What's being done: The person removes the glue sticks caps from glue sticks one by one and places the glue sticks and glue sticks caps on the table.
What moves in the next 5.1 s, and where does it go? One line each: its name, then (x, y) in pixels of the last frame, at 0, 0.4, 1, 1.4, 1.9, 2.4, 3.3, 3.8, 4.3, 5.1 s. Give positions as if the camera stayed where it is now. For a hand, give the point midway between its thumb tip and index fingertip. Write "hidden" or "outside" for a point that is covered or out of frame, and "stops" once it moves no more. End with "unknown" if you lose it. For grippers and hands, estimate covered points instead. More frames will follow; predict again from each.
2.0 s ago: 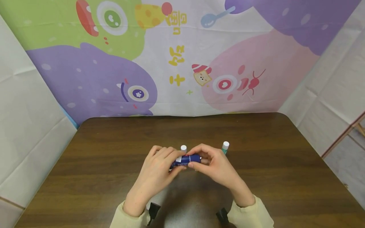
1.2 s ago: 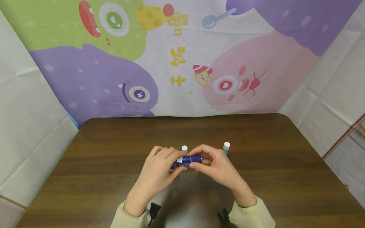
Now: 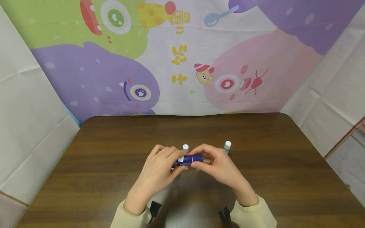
dark blue glue stick: (184, 160) (184, 160) (183, 161) (183, 161) (178, 158) (174, 156) (158, 152) (146, 151) (144, 152) (142, 157)
dark blue glue stick cap: (197, 158) (197, 159) (197, 160) (197, 160) (203, 156) (206, 154) (212, 150) (215, 149) (215, 151) (212, 156)
left hand: (186, 159) (185, 160) (184, 162) (184, 161) (177, 158) (173, 154) (159, 150) (148, 149) (146, 151) (141, 152)
right hand: (189, 157) (189, 158) (189, 160) (188, 160) (194, 155) (196, 153) (202, 148) (206, 148) (207, 150) (206, 154)

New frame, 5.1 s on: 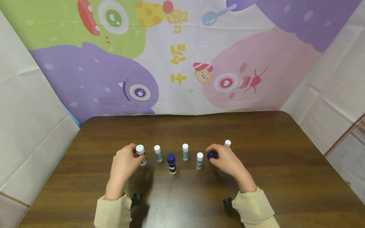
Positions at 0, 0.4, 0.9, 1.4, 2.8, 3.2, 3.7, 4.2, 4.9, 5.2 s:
teal and white glue stick: (226, 149) (226, 149) (226, 149) (226, 149) hidden hidden hidden (224, 151) (217, 147) (212, 145)
white glue stick cap: (228, 143) (228, 143) (228, 143) (228, 143) (228, 143) hidden hidden hidden (222, 144) (220, 143)
left hand: (141, 152) (142, 154) (142, 156) (141, 157) (144, 157) (142, 148) (155, 146) (167, 150) (174, 153) (178, 153)
right hand: (205, 153) (204, 156) (204, 157) (205, 158) (210, 153) (213, 144) (217, 142) (220, 143) (216, 142) (212, 142)

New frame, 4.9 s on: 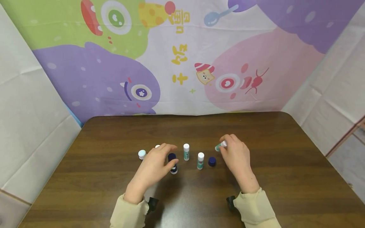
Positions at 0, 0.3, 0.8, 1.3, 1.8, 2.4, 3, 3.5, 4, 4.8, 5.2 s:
teal and white glue stick: (218, 147) (213, 145) (201, 148) (188, 156) (183, 157) (181, 158) stops
white glue stick cap: (224, 144) (221, 143) (214, 145) (201, 152) (196, 155) (193, 158) stops
left hand: (176, 152) (179, 153) (179, 152) (181, 153) (184, 156) (183, 157) (182, 157) stops
right hand: (217, 143) (213, 142) (204, 145) (193, 152) (188, 155) (186, 157) stops

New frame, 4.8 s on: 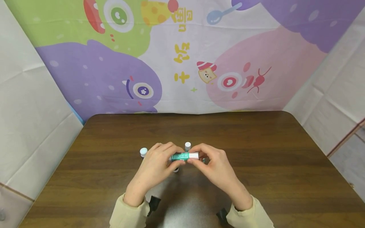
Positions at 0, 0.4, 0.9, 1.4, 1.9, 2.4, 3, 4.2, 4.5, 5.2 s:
teal and white glue stick: (181, 156) (181, 157) (180, 157) (180, 157) (180, 156) (168, 149) (158, 144) (155, 143) (156, 144) (157, 149)
white glue stick cap: (194, 156) (194, 155) (194, 156) (194, 156) (193, 156) (208, 146) (211, 145) (220, 142) (220, 144) (224, 144)
left hand: (183, 157) (183, 157) (182, 157) (182, 157) (182, 157) (169, 149) (159, 142) (159, 140) (158, 142) (158, 147)
right hand: (187, 156) (187, 155) (187, 156) (187, 156) (187, 156) (201, 146) (203, 145) (211, 142) (213, 143) (218, 143)

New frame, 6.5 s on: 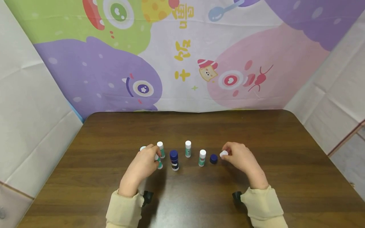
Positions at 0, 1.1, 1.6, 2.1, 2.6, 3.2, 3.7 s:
left hand: (158, 158) (156, 160) (157, 160) (156, 157) (160, 146) (165, 147) (169, 152)
right hand: (218, 152) (219, 155) (219, 157) (220, 160) (222, 147) (194, 142) (178, 153)

